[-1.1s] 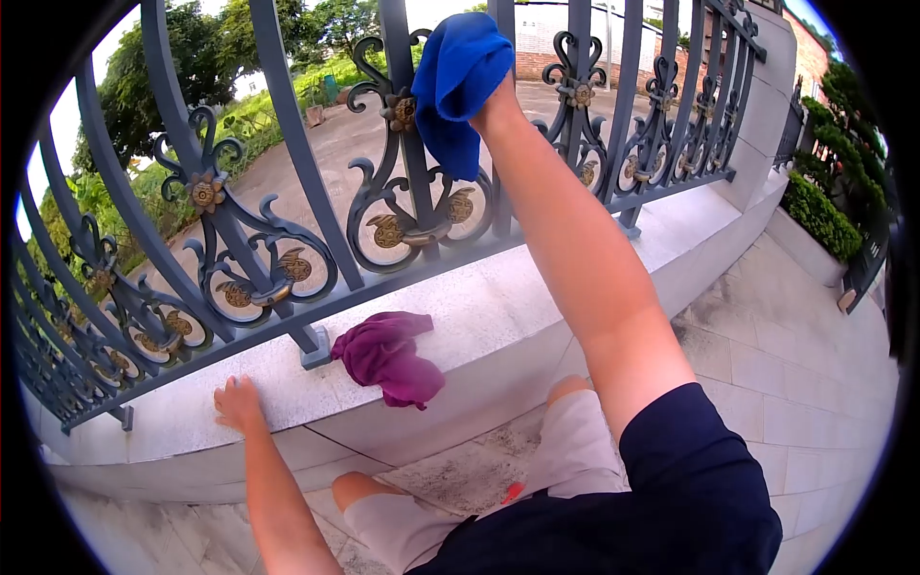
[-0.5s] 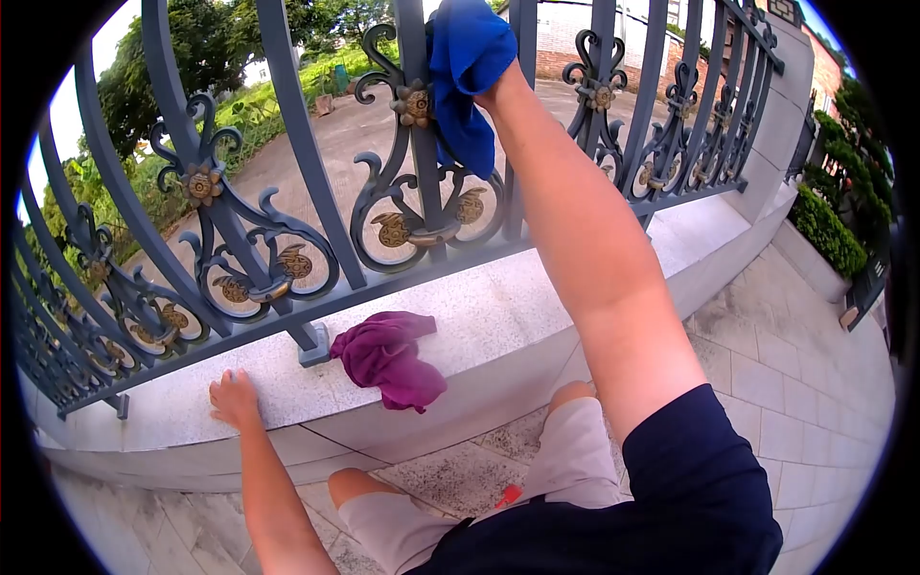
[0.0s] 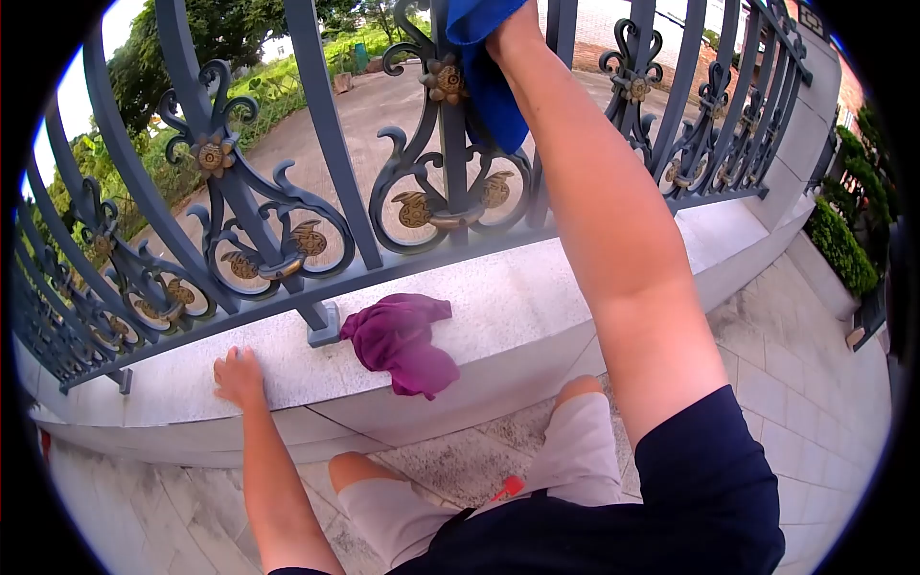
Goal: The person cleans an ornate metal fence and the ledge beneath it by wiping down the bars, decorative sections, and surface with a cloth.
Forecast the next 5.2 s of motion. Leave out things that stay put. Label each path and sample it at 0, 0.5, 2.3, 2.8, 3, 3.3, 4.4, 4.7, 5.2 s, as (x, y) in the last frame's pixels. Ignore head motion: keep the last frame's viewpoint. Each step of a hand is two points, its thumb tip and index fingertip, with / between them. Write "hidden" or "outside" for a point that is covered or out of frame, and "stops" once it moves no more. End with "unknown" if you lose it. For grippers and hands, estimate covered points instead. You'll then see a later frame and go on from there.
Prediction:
blue cloth: (486, 57) (501, 45) (435, 86) (491, 109) (431, 47) (509, 76) (449, 53) (497, 60) (446, 12)
right hand: outside outside (446, 31)/(440, 18) (447, 101)/(455, 74) (436, 26)/(437, 13) outside outside outside outside

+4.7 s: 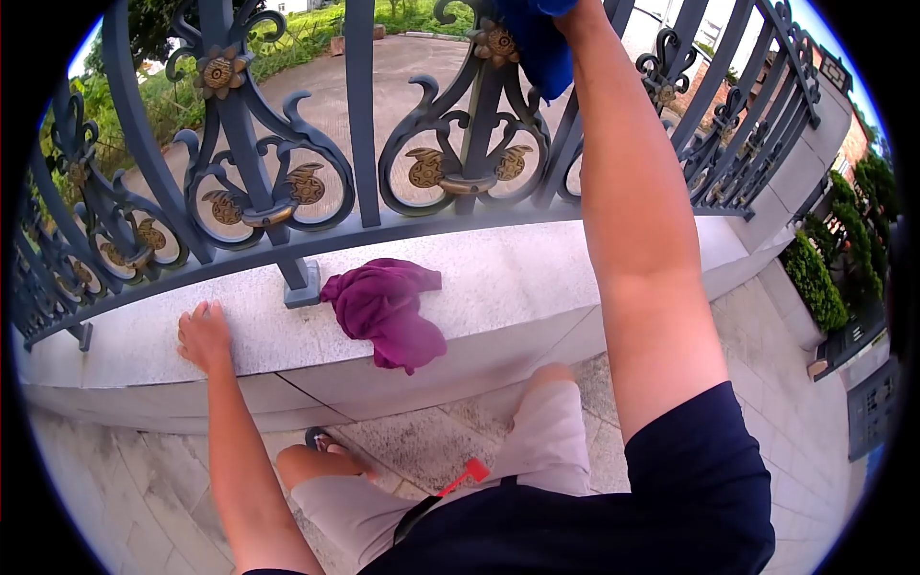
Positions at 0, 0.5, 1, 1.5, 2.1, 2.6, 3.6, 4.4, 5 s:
blue cloth: (540, 36) outside outside (549, 17) (475, 18) (489, 98) (458, 34) (476, 175) (489, 189)
right hand: outside outside outside (507, 7)/(534, 10) outside (491, 64)/(501, 37) (490, 27)/outside (474, 189)/(455, 158) (464, 203)/(488, 145)

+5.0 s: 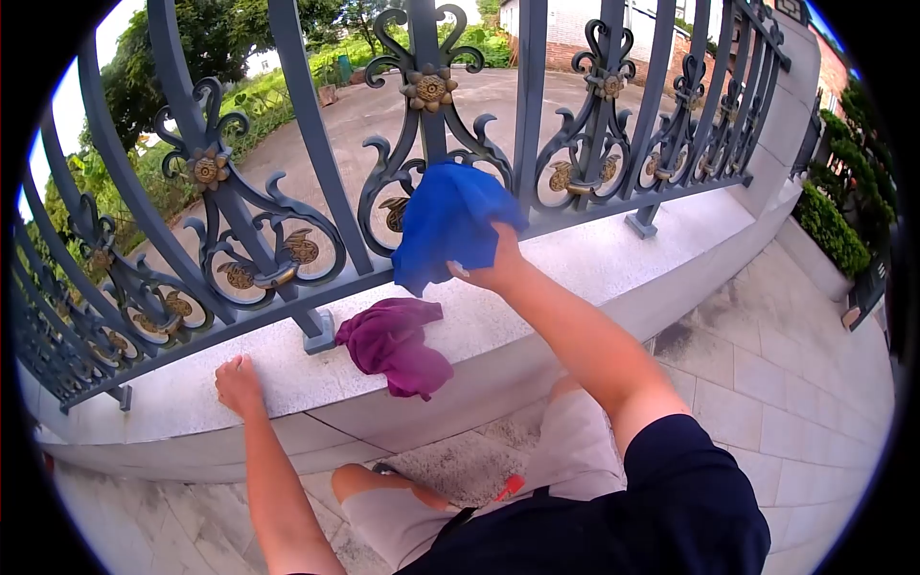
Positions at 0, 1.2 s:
blue cloth: (454, 223) (464, 137)
right hand: (437, 239)/(444, 184) (420, 157)/(433, 147)

